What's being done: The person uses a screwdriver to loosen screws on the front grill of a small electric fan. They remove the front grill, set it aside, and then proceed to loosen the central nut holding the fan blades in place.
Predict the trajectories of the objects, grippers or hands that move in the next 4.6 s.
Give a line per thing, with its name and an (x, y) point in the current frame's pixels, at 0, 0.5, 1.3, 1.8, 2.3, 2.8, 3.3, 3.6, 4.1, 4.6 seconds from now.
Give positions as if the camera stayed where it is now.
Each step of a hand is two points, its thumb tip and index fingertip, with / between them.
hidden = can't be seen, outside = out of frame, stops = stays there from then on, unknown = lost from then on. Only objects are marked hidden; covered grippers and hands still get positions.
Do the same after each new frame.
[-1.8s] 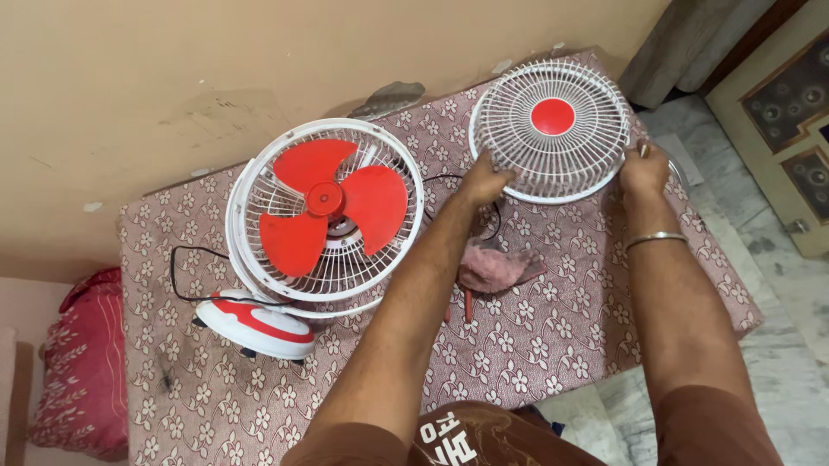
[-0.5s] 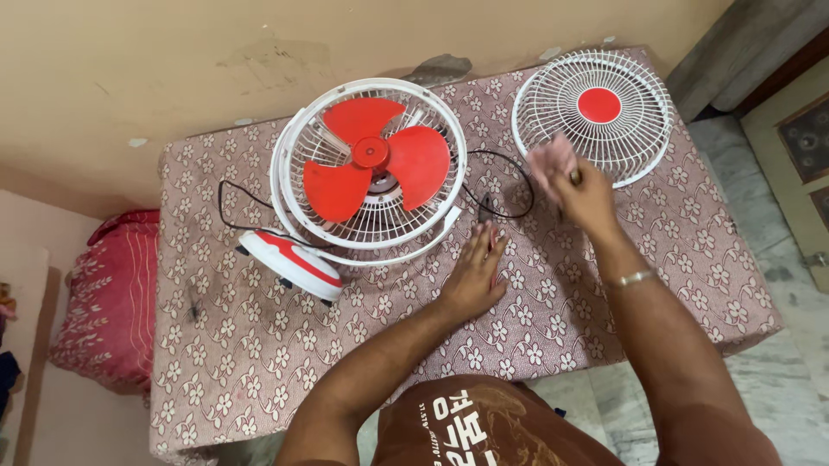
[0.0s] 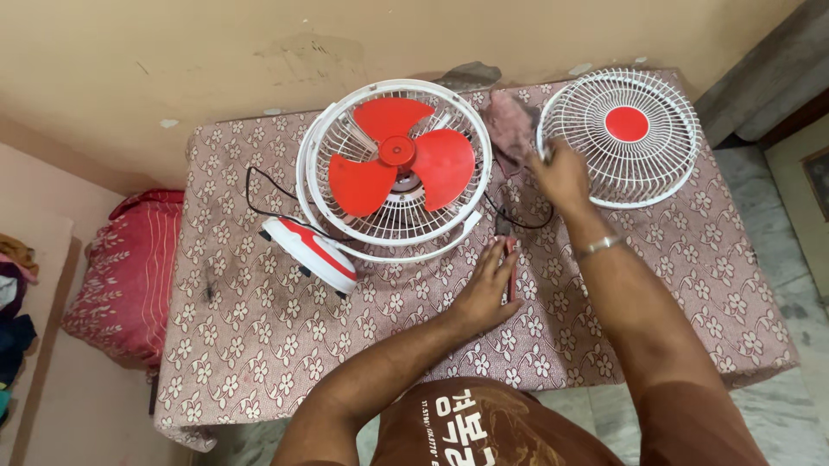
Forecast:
pink cloth rag: (510, 127) (488, 121) stops
red-handled pliers: (508, 252) (519, 250) (579, 264) (552, 249) stops
yellow-handled screwdriver: (547, 155) (566, 183) (597, 227) (472, 239) (480, 181) (468, 188) (457, 194) (453, 194) (466, 160) (434, 126)
left hand: (521, 303)/(514, 244) (509, 258)/(505, 215) (494, 286)/(494, 249) (465, 265)/(472, 239) (418, 230)/(409, 190) (408, 207)/(365, 155) (379, 178)/(373, 155) (373, 166)/(379, 129) (379, 191)/(369, 163) (394, 183)/(372, 164)
right hand: (526, 150)/(544, 145) (512, 271)/(535, 259) (590, 227)/(595, 217) (474, 241)/(467, 225) (469, 192)/(469, 176) (436, 211)/(440, 190) (439, 198)/(445, 177) (442, 197)/(442, 180) (465, 165)/(461, 146) (440, 129)/(438, 118)

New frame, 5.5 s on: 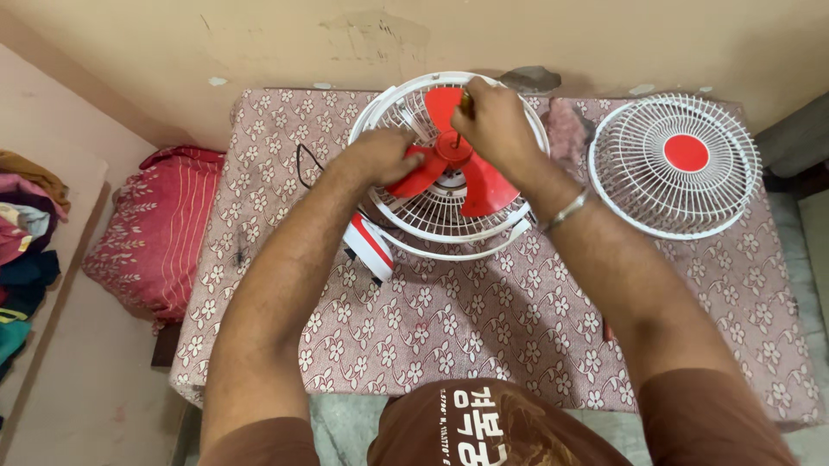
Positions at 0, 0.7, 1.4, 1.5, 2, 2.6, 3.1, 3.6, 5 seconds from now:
white table fan with red blades: (448, 164) (448, 161) (435, 148) (435, 148) (434, 146) (434, 145) (450, 121) (447, 124) (443, 136)
yellow-handled screwdriver: (464, 109) (536, 123) (576, 152) (574, 151) (572, 160) hidden hidden (544, 145) (494, 199)
left hand: (419, 160)/(410, 145) (411, 205)/(400, 177) (400, 173)/(397, 164) (399, 169)/(398, 162) (382, 168)/(398, 146) (360, 160)/(387, 136) (383, 135)/(393, 113) (379, 141)/(386, 99) (405, 128)/(396, 105)
right hand: (458, 111)/(470, 103) (543, 118)/(543, 113) (593, 153)/(593, 145) (590, 153)/(591, 145) (587, 160)/(588, 152) (517, 95)/(520, 120) (529, 96)/(521, 100) (515, 154)/(515, 122) (450, 208)/(490, 137)

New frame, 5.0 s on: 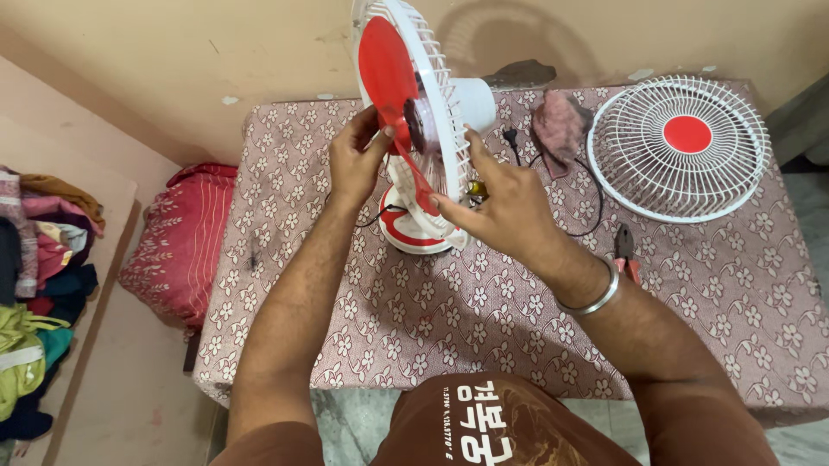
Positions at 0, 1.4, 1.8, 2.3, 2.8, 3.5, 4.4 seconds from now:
white table fan with red blades: (425, 132) (432, 133) (451, 139) (457, 146) (450, 143) (451, 144) (450, 167)
yellow-handled screwdriver: (477, 189) (512, 169) (565, 158) (649, 201) (496, 128) (471, 145) (475, 206)
left hand: (391, 128)/(382, 106) (411, 136)/(390, 111) (438, 156)/(418, 124) (442, 159)/(428, 132) (437, 157)/(426, 138) (438, 163)/(430, 142) (443, 204)/(428, 167)
right hand: (434, 201)/(468, 129) (485, 182)/(488, 116) (539, 180)/(534, 140) (645, 201)/(634, 176) (502, 135)/(512, 113) (483, 161)/(488, 140) (510, 255)/(489, 215)

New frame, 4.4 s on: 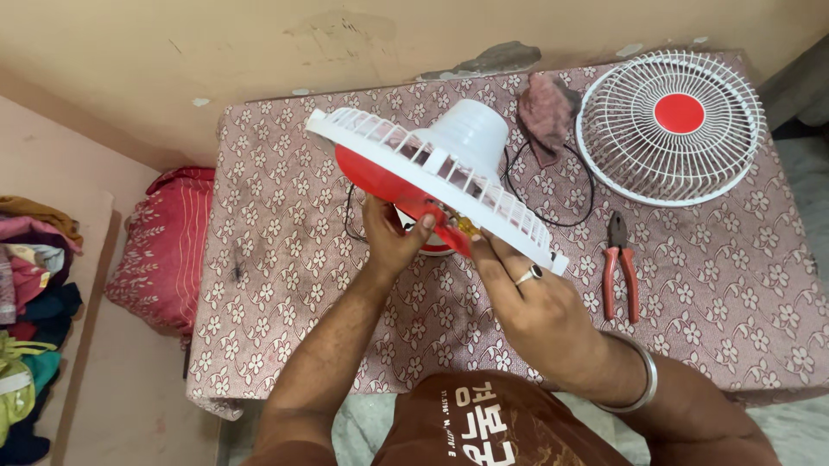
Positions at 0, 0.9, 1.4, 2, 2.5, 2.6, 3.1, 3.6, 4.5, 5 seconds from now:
white table fan with red blades: (434, 175) (434, 158) (428, 142) (433, 139) (436, 141) (436, 139) (436, 138) (437, 140) (433, 136) (431, 133)
yellow-handled screwdriver: (462, 224) (457, 190) (448, 150) (457, 110) (472, 117) (473, 115) (473, 112) (466, 119) (473, 111) (467, 110)
left hand: (430, 215)/(411, 176) (432, 188)/(398, 157) (425, 156)/(397, 130) (433, 144)/(425, 123) (439, 142)/(424, 116) (438, 146)/(425, 117) (436, 145)/(426, 117) (436, 147)/(426, 122) (433, 144)/(416, 115) (433, 136)/(414, 111)
right hand: (503, 273)/(478, 234) (498, 222)/(487, 187) (446, 159)/(452, 136) (461, 105)/(463, 82) (466, 123)/(484, 76) (467, 117)/(481, 75) (469, 115)/(482, 77) (465, 116)/(479, 81) (465, 116)/(476, 88) (465, 106)/(477, 80)

